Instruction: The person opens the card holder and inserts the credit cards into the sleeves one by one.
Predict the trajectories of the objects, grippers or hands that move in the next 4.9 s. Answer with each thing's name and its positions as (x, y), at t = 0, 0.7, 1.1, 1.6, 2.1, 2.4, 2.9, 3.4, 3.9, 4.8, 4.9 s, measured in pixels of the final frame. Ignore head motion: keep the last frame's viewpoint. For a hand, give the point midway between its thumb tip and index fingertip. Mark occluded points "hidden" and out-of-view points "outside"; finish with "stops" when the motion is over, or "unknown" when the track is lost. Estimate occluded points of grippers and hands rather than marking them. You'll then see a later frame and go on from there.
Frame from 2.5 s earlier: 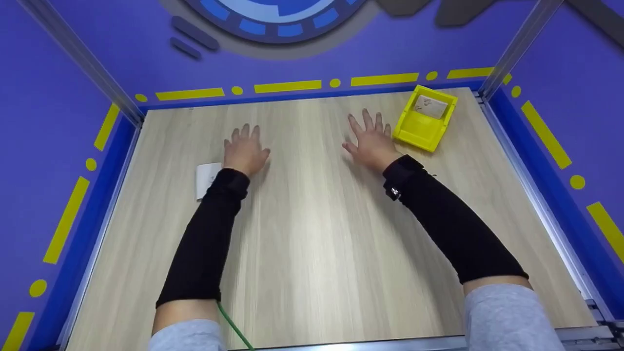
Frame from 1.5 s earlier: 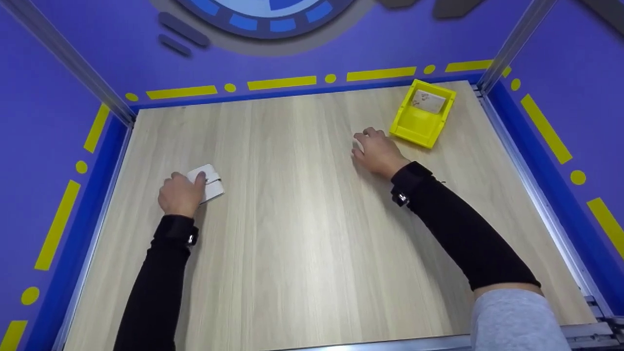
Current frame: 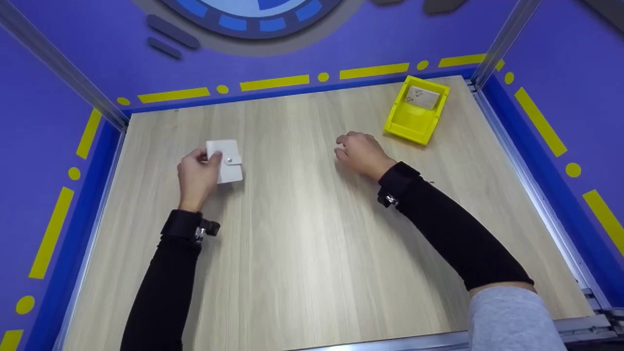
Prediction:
white card holder with snap strap: (224, 161) (282, 148) (293, 148) (296, 151) (301, 153) (301, 155) (297, 154) (301, 158) (301, 158) (303, 163) (304, 163)
left hand: (221, 158) (278, 148) (291, 148) (296, 151) (303, 152) (301, 153) (293, 151) (297, 155) stops
right hand: (340, 151) (301, 162) (307, 160) (310, 161) (315, 160) (319, 160) (328, 157) (326, 153) (320, 151) (318, 161) (318, 161)

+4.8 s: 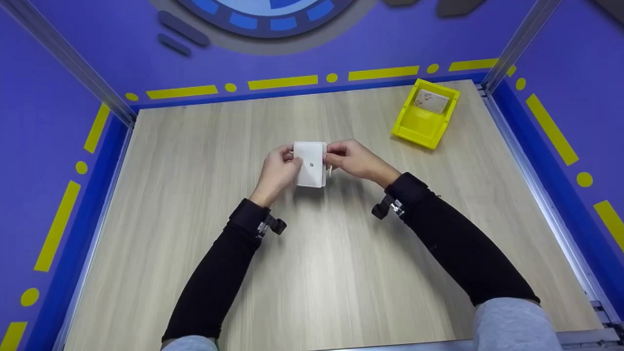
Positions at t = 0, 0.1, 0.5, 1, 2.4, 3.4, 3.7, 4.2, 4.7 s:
white card holder with snap strap: (310, 164) (311, 164) (312, 166) (314, 169) (321, 172) (321, 183) stops
left hand: (303, 157) (303, 157) (304, 158) (308, 159) (303, 167) (300, 176) stops
right hand: (325, 163) (325, 162) (326, 165) (327, 167) (347, 161) (351, 175) (352, 178) (342, 164) (341, 171)

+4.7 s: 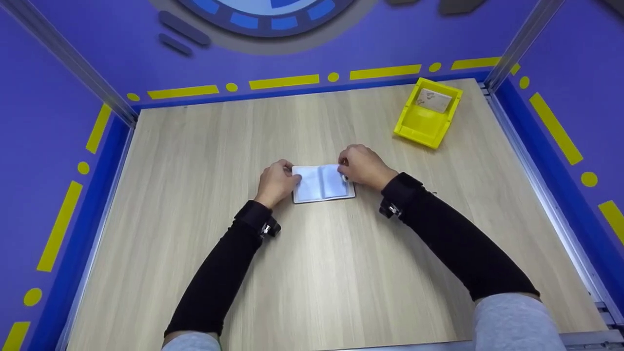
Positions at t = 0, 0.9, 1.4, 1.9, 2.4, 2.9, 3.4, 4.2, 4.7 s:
left hand: (300, 177) (299, 177) (300, 178) (299, 176) (301, 185) (304, 185) (306, 190) stops
right hand: (343, 171) (344, 173) (340, 168) (342, 169) (330, 164) (318, 171) (320, 170) (389, 112) (433, 102)

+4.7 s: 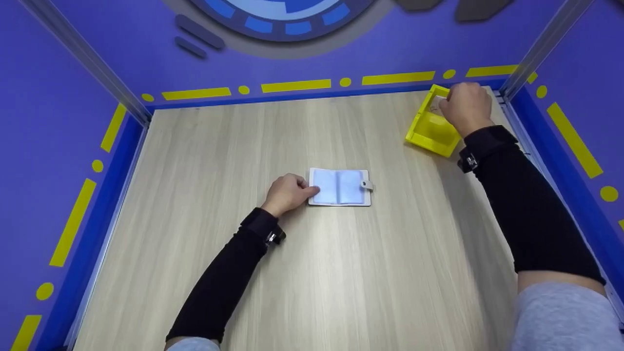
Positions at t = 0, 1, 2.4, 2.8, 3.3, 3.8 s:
pale pink patterned card: (439, 105) (439, 105) (439, 105) (444, 103) (448, 99) (442, 84)
right hand: (447, 110) (474, 102) (470, 98) (471, 98) (467, 102) (460, 95)

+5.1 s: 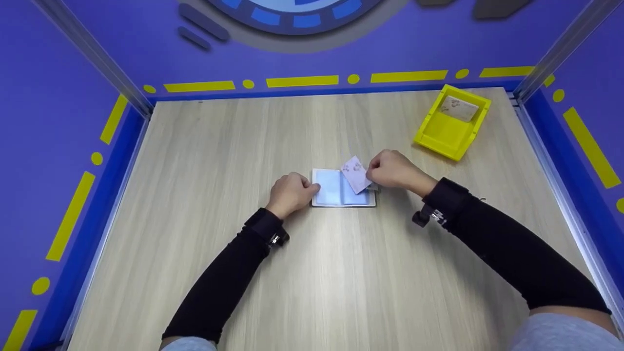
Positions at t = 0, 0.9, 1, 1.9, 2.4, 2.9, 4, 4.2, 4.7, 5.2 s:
pale pink patterned card: (356, 175) (348, 180) (348, 180) (352, 180) (348, 181) (344, 181) (333, 183) (330, 183) stops
right hand: (373, 181) (368, 188) (366, 188) (370, 187) (364, 188) (362, 190) (352, 194) (349, 194) (345, 195) (343, 195)

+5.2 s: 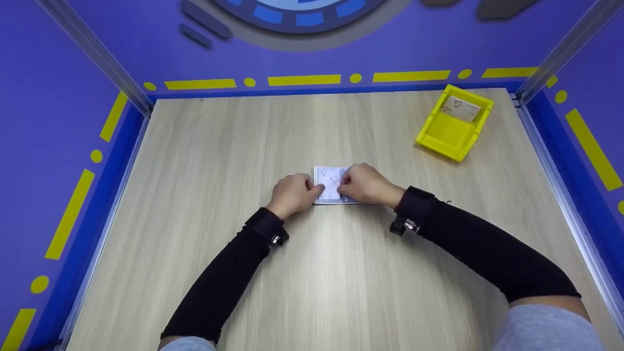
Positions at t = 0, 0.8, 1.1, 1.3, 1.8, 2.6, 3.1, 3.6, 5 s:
right hand: (344, 195) (370, 170) (368, 175) (368, 176) (366, 175) (367, 175) (367, 174) (366, 174) (333, 175)

